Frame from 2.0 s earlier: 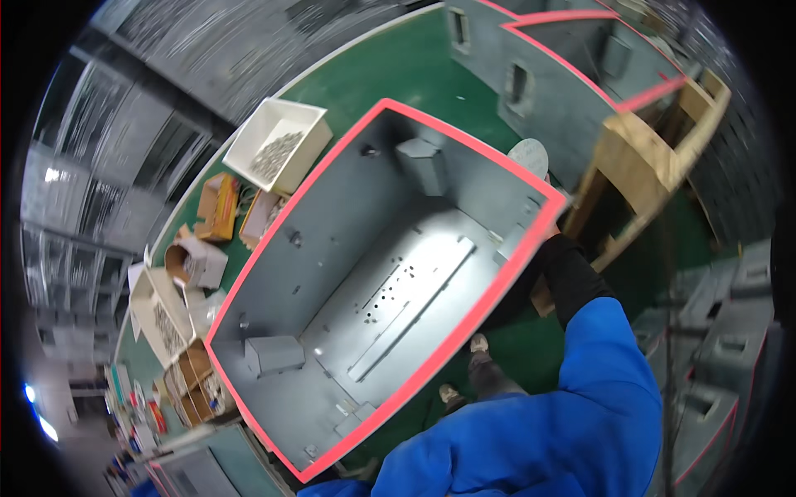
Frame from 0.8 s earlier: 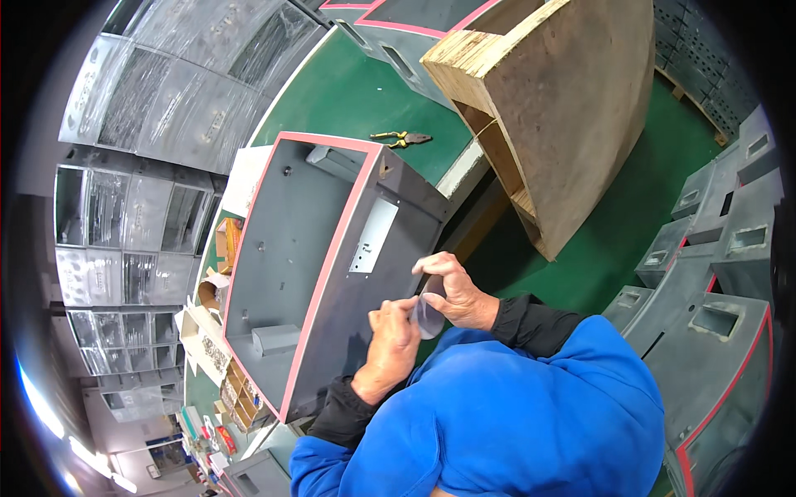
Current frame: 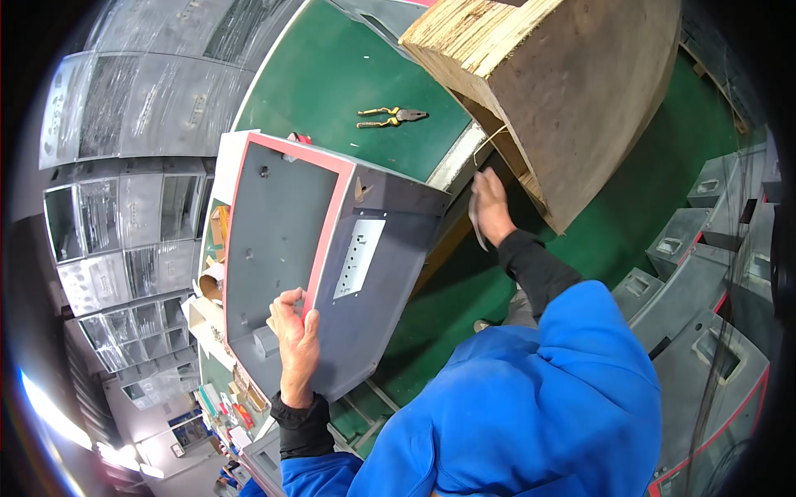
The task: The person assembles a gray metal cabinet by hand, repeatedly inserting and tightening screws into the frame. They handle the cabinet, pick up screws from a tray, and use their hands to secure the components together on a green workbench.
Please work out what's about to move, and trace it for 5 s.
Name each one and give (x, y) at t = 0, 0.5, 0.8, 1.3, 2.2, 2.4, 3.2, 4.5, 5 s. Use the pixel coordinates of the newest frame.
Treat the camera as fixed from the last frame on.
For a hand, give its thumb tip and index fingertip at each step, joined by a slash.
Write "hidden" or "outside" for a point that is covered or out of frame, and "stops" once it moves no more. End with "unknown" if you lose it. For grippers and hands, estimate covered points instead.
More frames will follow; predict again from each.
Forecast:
gray cabinet with red rim: (326, 258) (318, 254) (313, 254) (305, 257) (300, 262) (296, 264) (293, 278) (293, 261) (295, 263)
round gray sanding disc: (476, 217) (416, 198) (363, 197) (344, 183) (339, 184) (324, 228) (381, 269) (355, 162) (387, 151)
left hand: (316, 309)/(299, 290) (320, 309)/(303, 291) (323, 304)/(306, 288) (332, 301)/(316, 294) (332, 303)/(315, 278) (331, 302)/(314, 277) (378, 278)/(373, 253) (344, 268)/(312, 231) (342, 268)/(309, 234)
right hand: (479, 179)/(476, 180) (416, 145)/(425, 158) (363, 132)/(376, 140) (336, 110)/(345, 105) (326, 119)/(328, 123) (313, 144)/(315, 152) (384, 232)/(394, 229) (325, 132)/(337, 139) (381, 92)/(393, 105)

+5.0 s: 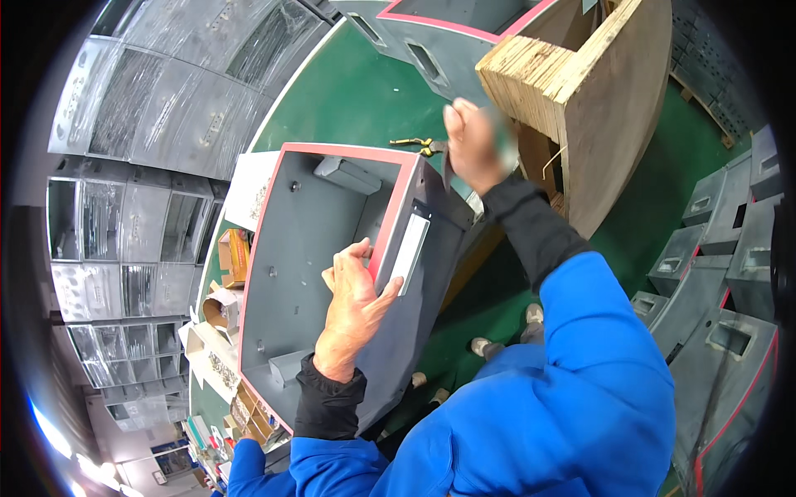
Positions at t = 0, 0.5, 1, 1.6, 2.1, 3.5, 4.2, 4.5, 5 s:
gray cabinet with red rim: (346, 276) (362, 278) (370, 277) (372, 276) (337, 271) (322, 381) (323, 401) stops
round gray sanding disc: (448, 169) (513, 278) (528, 273) (507, 268) (397, 230) (461, 378) (413, 381) (414, 373) (413, 372)
left hand: (397, 283)/(365, 245) (413, 192)/(401, 152) (408, 182)/(405, 158) (408, 196)/(408, 159) (373, 366)/(332, 334) (303, 402)/(282, 385) (314, 410)/(294, 395) (298, 399)/(280, 385) (292, 395)/(275, 382)
right hand: (448, 114)/(456, 127) (511, 230)/(518, 243) (526, 225)/(532, 240) (499, 217)/(503, 229) (378, 167)/(401, 175) (483, 341)/(481, 351) (437, 354)/(438, 355) stops

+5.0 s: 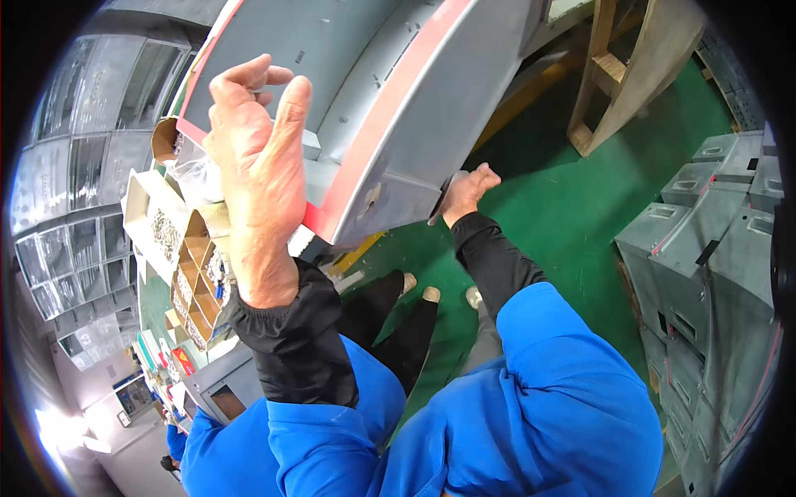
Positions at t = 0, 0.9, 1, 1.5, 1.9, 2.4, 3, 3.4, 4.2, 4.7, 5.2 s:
gray cabinet with red rim: (373, 99) (357, 95) (358, 90) (354, 95) (352, 87) (392, 32) (480, 3) (483, 7) (405, 30) (398, 37) (387, 49)
round gray sanding disc: (442, 203) (425, 209) (420, 216) (416, 216) (438, 216) (440, 226) (499, 179) (489, 173) (486, 174) (480, 184) (483, 181)
left hand: (299, 80)/(265, 65) (294, 74)/(264, 62) (295, 74)/(267, 60) (290, 72)/(262, 59) (282, 73)/(257, 58) (271, 80)/(253, 56) outside outside (236, 17)/(206, 31) stops
right hand: (478, 172)/(474, 175) (467, 166)/(463, 168) (464, 165)/(461, 168) (461, 164)/(456, 165) (471, 165)/(462, 171) (446, 162)/(433, 156) (530, 125)/(525, 128) (518, 122)/(519, 124) (519, 123)/(520, 126) (518, 128)/(515, 131) (516, 129)/(510, 133)

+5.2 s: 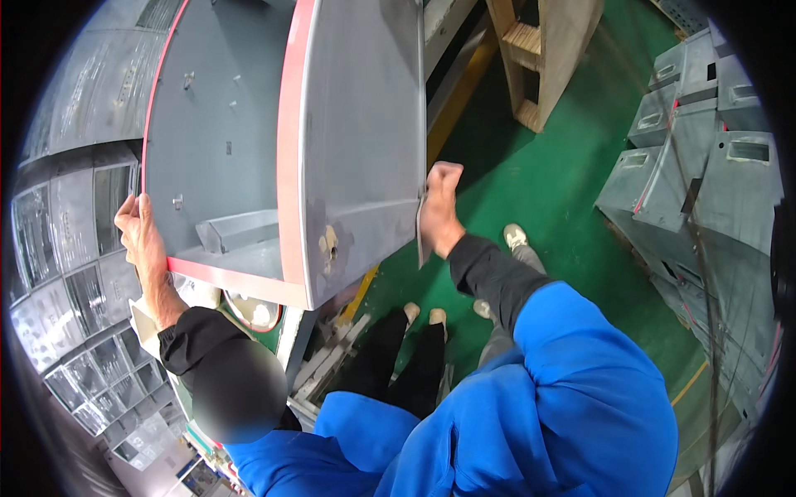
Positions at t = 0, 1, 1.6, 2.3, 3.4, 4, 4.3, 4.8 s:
gray cabinet with red rim: (286, 143) (279, 93) (272, 99) (272, 102) (273, 96) (281, 89) stops
round gray sanding disc: (423, 234) (396, 239) (348, 309) (337, 320) (339, 302) (425, 207) (328, 250) (333, 212)
left hand: (142, 192)/(129, 201) (159, 186)/(143, 191) (164, 179)/(145, 185) (164, 178)/(145, 183) (161, 175)/(143, 181) (162, 181)/(144, 186) (158, 182)/(140, 187) (162, 176)/(144, 181)
right hand: (437, 169)/(436, 171) (404, 141)/(414, 136) (325, 182)/(325, 172) (293, 156)/(303, 158) (300, 133)/(312, 121) (434, 102)/(445, 96) (295, 141)/(316, 132) (282, 119)/(292, 99)

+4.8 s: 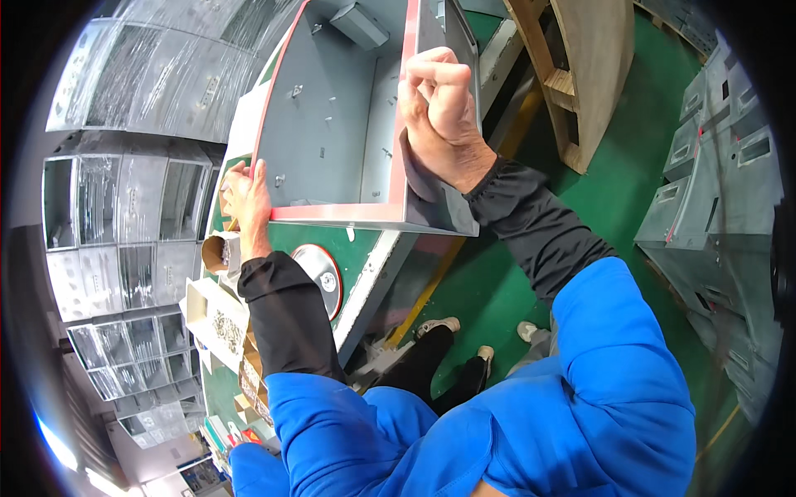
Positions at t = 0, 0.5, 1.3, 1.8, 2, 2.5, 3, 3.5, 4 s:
gray cabinet with red rim: (363, 118) (360, 116) (359, 150) (351, 175) (354, 171) (347, 175) (349, 162) (350, 153) (354, 148)
round gray sanding disc: (417, 174) (411, 170) (459, 230) (467, 233) (465, 249) (468, 223) (474, 190) (469, 223) (450, 242)
left hand: (261, 167)/(240, 170) (259, 167)/(238, 171) (242, 172)/(221, 179) (224, 184)/(208, 188) (227, 188)/(210, 193) (224, 187)/(207, 192) (227, 181)/(209, 185) (230, 179)/(212, 184) (238, 177)/(219, 182)
right hand: (390, 119)/(402, 106) (381, 122)/(388, 118) (472, 181)/(476, 177) (478, 182)/(479, 180) (474, 196)/(477, 195) (476, 176)/(479, 176) (489, 152)/(492, 150) (477, 174)/(481, 172) (455, 188)/(462, 180)

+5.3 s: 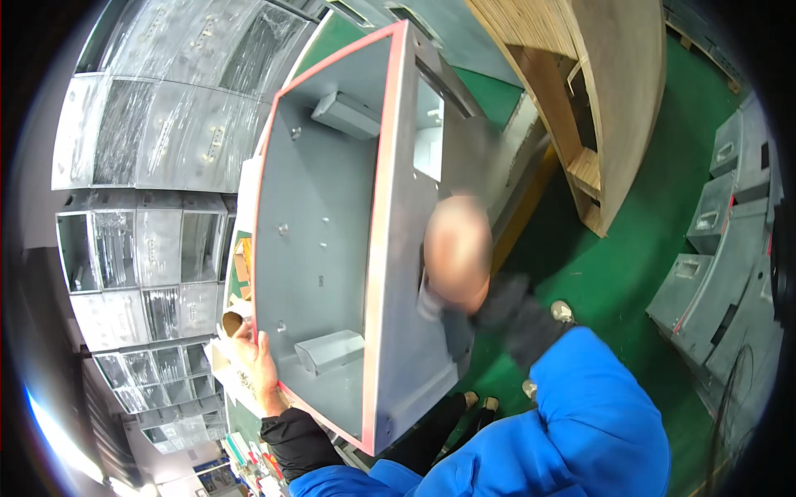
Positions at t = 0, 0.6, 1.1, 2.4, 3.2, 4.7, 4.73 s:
gray cabinet with red rim: (361, 236) (369, 235) (364, 224) (365, 237) (376, 234) (364, 276) (365, 273)
round gray sanding disc: (429, 296) (446, 231) (478, 135) (477, 175) (436, 87) (471, 360) (472, 363)
left hand: (261, 332)/(246, 323) (264, 334)/(247, 323) (261, 339)/(245, 326) (266, 346)/(247, 331) (271, 341)/(250, 330) (250, 319)/(235, 308) (249, 317)/(234, 307)
right hand: (444, 211)/(449, 210) (455, 183)/(464, 192) (499, 106)/(504, 105) (491, 123)/(492, 122) (445, 29)/(446, 24) (490, 302)/(495, 299) (488, 310)/(492, 308)

